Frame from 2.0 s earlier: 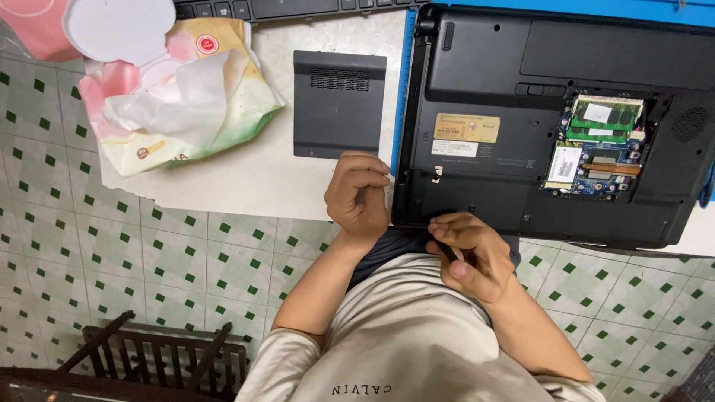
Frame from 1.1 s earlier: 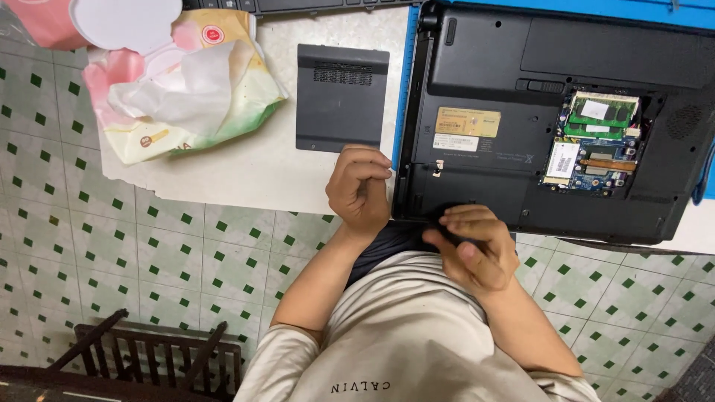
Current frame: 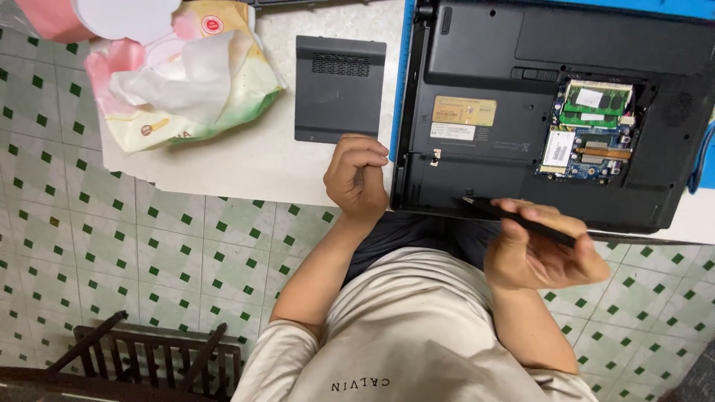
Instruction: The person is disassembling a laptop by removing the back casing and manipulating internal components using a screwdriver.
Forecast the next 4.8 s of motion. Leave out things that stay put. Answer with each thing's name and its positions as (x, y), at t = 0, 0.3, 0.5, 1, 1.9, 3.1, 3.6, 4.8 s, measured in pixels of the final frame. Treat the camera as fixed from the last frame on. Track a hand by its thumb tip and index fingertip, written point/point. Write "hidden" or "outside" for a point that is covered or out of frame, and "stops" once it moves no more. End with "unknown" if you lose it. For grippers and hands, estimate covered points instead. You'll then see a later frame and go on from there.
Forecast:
black precision screwdriver: (523, 221) (468, 187) (447, 167) (436, 163) (429, 159) (420, 161) stops
left hand: (368, 152)/(385, 163) (358, 142)/(369, 158) (354, 141)/(360, 156) (355, 141)/(357, 157) (356, 142)/(358, 159) (358, 144)/(363, 162) (359, 146)/(368, 165) (354, 146)/(361, 165)
right hand: (514, 222)/(586, 246) (442, 185)/(489, 187) (429, 167)/(472, 163) (421, 165)/(454, 162) (418, 158)/(440, 158) (409, 161)/(425, 158) (413, 160)/(428, 153) (415, 154)/(430, 150)

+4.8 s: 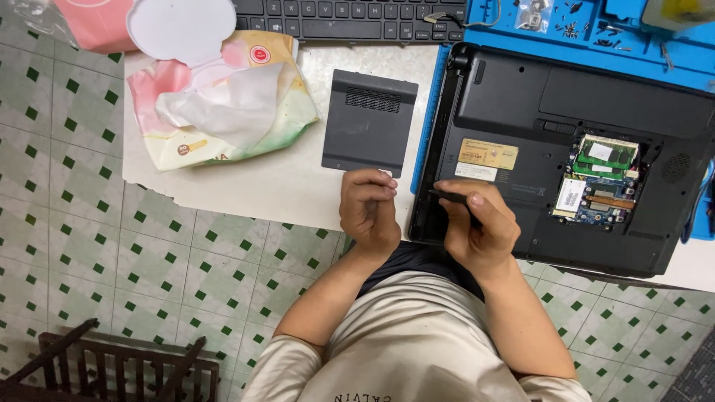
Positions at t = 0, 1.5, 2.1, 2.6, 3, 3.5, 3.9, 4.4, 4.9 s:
black precision screwdriver: (456, 199) (457, 199) (459, 197) (454, 195) (452, 199) (459, 194) (455, 195) (460, 194) (481, 200)
right hand: (446, 194)/(467, 195) (440, 197)/(467, 194) (445, 197)/(472, 195) (443, 197)/(469, 198) (433, 202)/(451, 200) (436, 194)/(453, 193) (437, 195)/(459, 192) (442, 194)/(471, 187) (453, 201)/(519, 198)

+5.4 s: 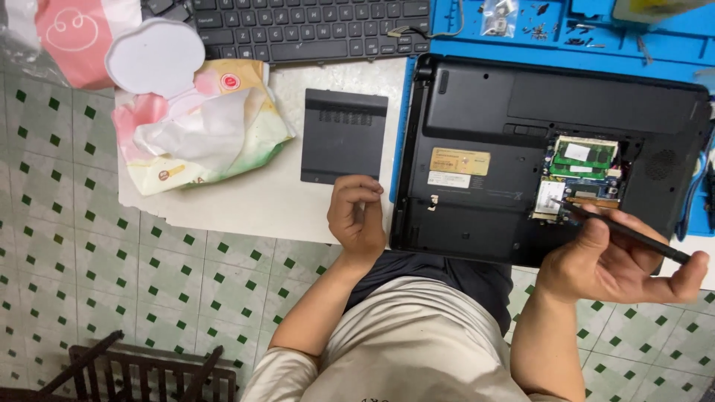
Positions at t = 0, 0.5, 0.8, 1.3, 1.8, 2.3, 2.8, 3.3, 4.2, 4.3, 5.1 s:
black laptop: (547, 163) (547, 163) (547, 163) (547, 163) (547, 163) (545, 173) (544, 174) (555, 168) (589, 168) (586, 168) (555, 161)
black precision screwdriver: (626, 231) (613, 233) (613, 236) (615, 237) (571, 260) (612, 234) (602, 238) (607, 246) (611, 257) (613, 253) (612, 223)
left hand: (370, 192)/(377, 199) (391, 189)/(395, 191) (394, 184)/(398, 185) (436, 131)/(433, 127) (448, 64)/(431, 41) (458, 44)/(414, 56) (449, 28)/(416, 60) (470, 33)/(451, 58) (488, 44)/(466, 58) (482, 43)/(460, 54) (457, 38)/(449, 50)
right hand: (602, 219)/(694, 262) (593, 223)/(684, 261) (586, 226)/(675, 261) (585, 236)/(686, 257) (546, 260)/(563, 237) (573, 234)/(694, 247) (566, 234)/(665, 252) (576, 238)/(672, 269) (587, 247)/(677, 279) (587, 248)/(679, 278) (584, 227)/(679, 221)

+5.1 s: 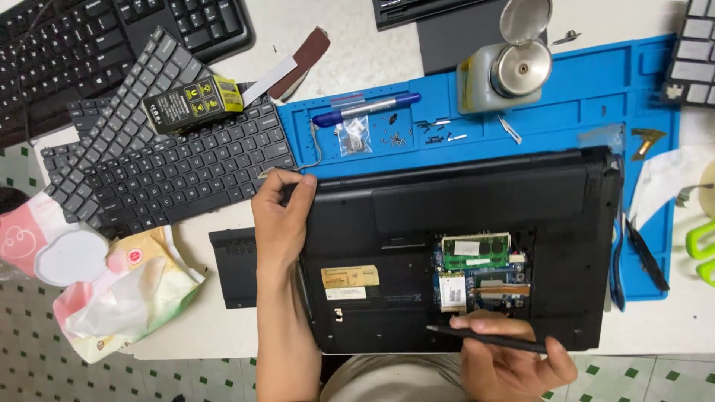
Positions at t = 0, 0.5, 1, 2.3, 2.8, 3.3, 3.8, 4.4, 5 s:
black laptop: (452, 255) (462, 256) (464, 255) (453, 250) (455, 255) (453, 257) (447, 259) (446, 259) (441, 268)
black precision screwdriver: (492, 339) (494, 341) (493, 331) (517, 345) (519, 355) (459, 318) (370, 211) (335, 224) (333, 215)
left hand: (309, 177)/(308, 186) (308, 181)/(308, 186) (313, 179)/(312, 183) (314, 181)/(300, 187) (317, 182)/(304, 188) (316, 180)/(306, 191) (313, 180)/(304, 187) (313, 180)/(306, 188) (254, 179)/(304, 188)
right hand: (473, 340)/(548, 342) (543, 328)/(474, 325) (480, 336)/(549, 314) (567, 338)/(510, 317) (531, 360)/(514, 328) (449, 327)/(505, 309) (358, 208)/(403, 203) (327, 217)/(326, 222) (325, 210)/(323, 207)

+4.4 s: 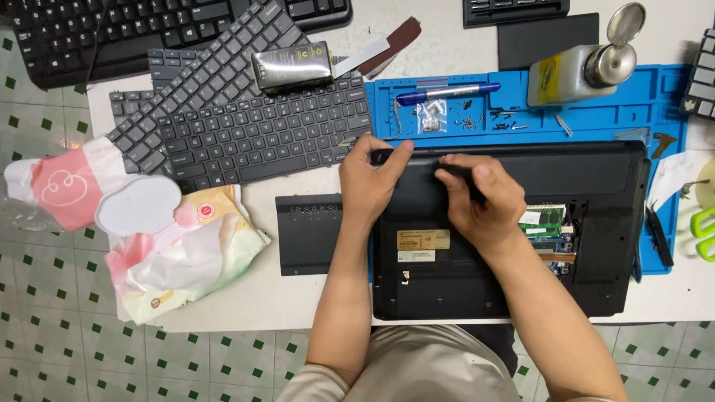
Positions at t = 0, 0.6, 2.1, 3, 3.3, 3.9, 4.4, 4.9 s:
black precision screwdriver: (460, 173) (458, 166) (451, 174) outside (654, 38) (628, 73) outside outside
yellow-labelled solvent bottle with metal flip lid: (574, 76) (574, 76) (574, 76) (574, 76) (574, 76) (574, 73) (670, 8) (665, 12)
left hand: (409, 146)/(392, 156) (359, 139)/(394, 155) (361, 137)/(393, 152) (360, 134)/(393, 157) (358, 136)/(389, 157) (359, 135)/(388, 157) (358, 135)/(389, 157) (400, 145)/(390, 155)
right hand: (438, 173)/(469, 165) (439, 166)/(461, 154) (437, 173)/(452, 171) (672, 62)/outside (606, 104)/(628, 4) (587, 84)/(626, 43) outside outside

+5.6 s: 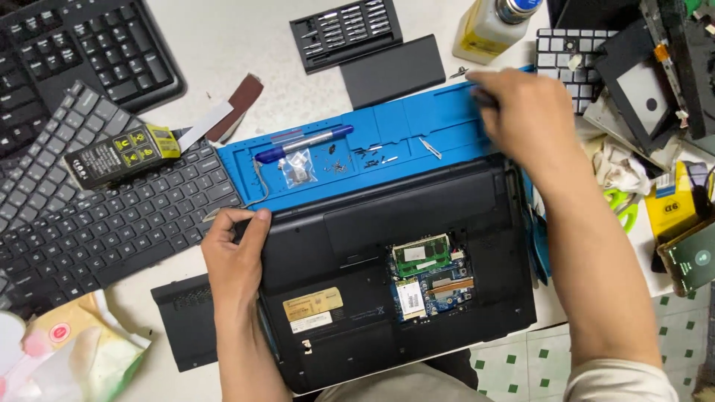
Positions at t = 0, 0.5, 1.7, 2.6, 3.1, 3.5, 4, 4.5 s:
black laptop: (395, 272) (392, 275) (392, 277) (394, 263) (396, 270) (389, 255) stops
black precision screwdriver: (485, 98) (525, 77) (530, 79) (514, 343) (487, 346) (465, 349) stops
small dark metal part: (459, 74) (471, 83) (481, 102) hidden hidden hidden hidden hidden
left hand: (263, 211)/(259, 222) (264, 210)/(261, 221) (259, 208)/(258, 217) (250, 199)/(239, 230) stops
right hand: (486, 103)/(470, 72) (475, 84)/(479, 87) (490, 103)/(489, 92) (522, 300)/(527, 280) (521, 313)/(532, 300) (477, 342)/(459, 313) (471, 333)/(465, 303) (474, 328)/(467, 310)

